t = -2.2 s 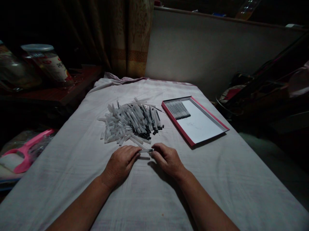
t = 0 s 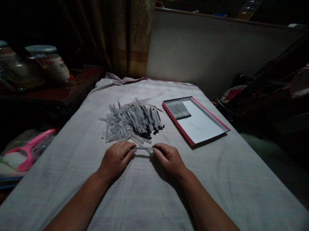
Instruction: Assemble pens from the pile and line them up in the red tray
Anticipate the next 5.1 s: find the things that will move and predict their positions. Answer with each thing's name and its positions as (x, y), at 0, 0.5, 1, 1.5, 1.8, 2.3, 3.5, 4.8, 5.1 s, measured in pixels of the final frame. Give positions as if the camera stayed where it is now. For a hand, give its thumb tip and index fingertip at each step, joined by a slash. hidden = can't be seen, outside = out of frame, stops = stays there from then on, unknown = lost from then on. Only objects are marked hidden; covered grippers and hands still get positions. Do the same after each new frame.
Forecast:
translucent pen: (144, 148) (152, 143) (149, 144) (147, 152) (145, 151) (195, 106) (188, 107) stops
translucent pen cap: hidden (119, 139) (132, 143) (135, 152) (134, 150) hidden hidden hidden hidden
left hand: (135, 150)/(136, 147) (122, 141)/(121, 140) (131, 145)/(131, 143) (137, 152)/(138, 151) (136, 151)/(138, 151) (129, 142)/(129, 138) (129, 141)/(131, 138) stops
right hand: (155, 150)/(151, 151) (162, 145)/(158, 144) (163, 146)/(158, 145) (156, 155)/(151, 159) (153, 155)/(149, 160) (198, 111)/(197, 112) (193, 111)/(191, 112) (160, 123)/(160, 124) (167, 128)/(164, 126)

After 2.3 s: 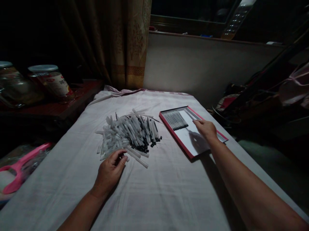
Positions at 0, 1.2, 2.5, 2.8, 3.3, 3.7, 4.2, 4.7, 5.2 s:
translucent pen: (192, 117) (185, 118) stops
translucent pen: hidden hidden hidden hidden (131, 149) (134, 155) (136, 159) (136, 160) (140, 161)
thin black ink refill: hidden hidden (155, 128) (159, 132) (165, 145) (162, 152) (157, 156) (160, 155) (152, 159)
left hand: (125, 157)/(126, 152) (125, 156)/(127, 152) (126, 156)/(129, 154) (126, 157)/(129, 154) (135, 154)/(137, 152) (134, 159)/(140, 154) (137, 165)/(143, 156) (136, 165)/(143, 156) (141, 166)/(144, 159)
right hand: (195, 121)/(194, 122) (190, 121)/(188, 121) (157, 135)/(158, 135) (164, 140)/(161, 138) (176, 145)/(176, 143) (179, 145)/(176, 145) (176, 149)/(173, 148) (179, 148)/(176, 148) (159, 157)/(153, 156)

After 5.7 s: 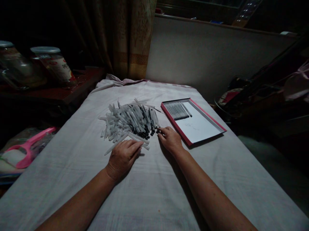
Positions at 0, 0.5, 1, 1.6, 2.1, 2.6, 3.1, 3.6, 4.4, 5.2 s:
translucent pen: (139, 144) (143, 146) (146, 146) (146, 148) (146, 149) (146, 149) (147, 149) (147, 151) (147, 151) (153, 142)
black pen end plug: (158, 131) (153, 146) (151, 146) (151, 147) (151, 149) (152, 149) (152, 149) hidden hidden hidden
left hand: (141, 149)/(143, 143) (142, 150)/(145, 145) (142, 151)/(145, 146) (143, 151)/(146, 147) (144, 152)/(146, 148) (143, 152)/(147, 148) (144, 152)/(147, 148) (144, 154)/(147, 149) (144, 154)/(147, 149) (129, 145)/(129, 143)
right hand: (160, 133)/(158, 129) (154, 149)/(151, 148) (153, 149)/(149, 147) (152, 149)/(148, 149) (152, 150)/(150, 153) (153, 151)/(150, 147) (152, 152)/(149, 150) (153, 151)/(150, 154) (153, 152)/(153, 158) (163, 144)/(160, 145)

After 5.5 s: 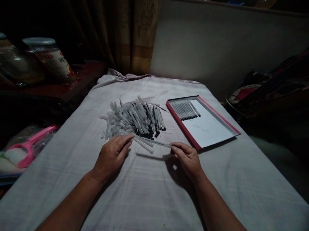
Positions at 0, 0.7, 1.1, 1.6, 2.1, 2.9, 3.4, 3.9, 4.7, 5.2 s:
translucent pen: (159, 144) (152, 147) (146, 147) (147, 146) (201, 104) (194, 108) (195, 107) (196, 108) stops
translucent pen: hidden hidden hidden hidden hidden hidden hidden hidden (148, 132) (134, 141)
left hand: (131, 144)/(134, 137) (135, 141)/(135, 141) (138, 141)/(136, 141) (136, 139)/(136, 137) (137, 140)/(136, 137) (138, 140)/(137, 139) (138, 141)/(137, 138) (138, 142)/(138, 139) (139, 151)/(142, 142) (135, 147)/(138, 143)
right hand: (172, 147)/(168, 148) (167, 150)/(164, 152) (159, 155)/(153, 156) (161, 154)/(154, 155) (205, 110)/(205, 112) (197, 110)/(196, 109) (198, 111)/(197, 109) (186, 111)/(183, 109) (162, 139)/(161, 139) (160, 127)/(159, 126)

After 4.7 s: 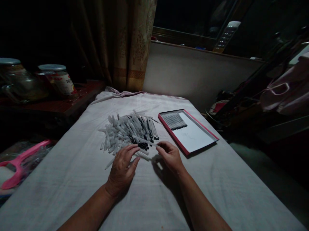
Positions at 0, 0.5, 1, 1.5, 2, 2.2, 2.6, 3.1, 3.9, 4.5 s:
translucent pen: (144, 141) (132, 150) (132, 149) (134, 150) (137, 153) (137, 153) (133, 150) (137, 151) (143, 154) (143, 155)
thin black ink refill: hidden (153, 130) (161, 133) (158, 145) (150, 150) hidden hidden hidden hidden hidden
black pen end plug: hidden hidden hidden hidden hidden (152, 144) (152, 144) (150, 145) (151, 154) (150, 154)
left hand: (137, 157)/(140, 149) (134, 155)/(136, 151) (133, 155)/(137, 149) (134, 155)/(137, 150) (136, 158)/(139, 152) (136, 157)/(138, 152) (132, 154)/(134, 150) (136, 156)/(137, 152) (138, 159)/(140, 155) (138, 159)/(141, 155)
right hand: (157, 146)/(156, 147) (154, 136)/(153, 136) (171, 133)/(170, 134) (174, 137)/(174, 139) (157, 146)/(154, 145) (154, 147)/(150, 144) (153, 146)/(148, 143) (151, 149)/(148, 148) (152, 156)/(150, 154) (151, 155)/(150, 153)

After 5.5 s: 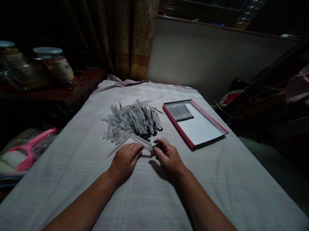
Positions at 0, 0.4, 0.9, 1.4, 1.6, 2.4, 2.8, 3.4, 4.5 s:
translucent pen: (146, 148) (147, 148) (147, 147) (147, 148) (147, 148) (148, 149) (147, 149) (150, 140) (147, 143)
translucent pen cap: hidden hidden hidden hidden hidden hidden hidden (119, 139) (132, 141)
left hand: (141, 152)/(144, 148) (141, 152)/(144, 148) (141, 152)/(144, 148) (141, 152)/(144, 149) (142, 152)/(144, 149) (141, 153)/(145, 149) (142, 153)/(145, 149) (121, 142)/(119, 140) (129, 144)/(135, 138)
right hand: (155, 149)/(152, 145) (155, 149)/(153, 146) (156, 149)/(153, 147) (156, 149)/(153, 150) (156, 149)/(154, 150) (156, 149)/(154, 153) (152, 151)/(149, 148) (161, 142)/(160, 145) (161, 146)/(158, 146)

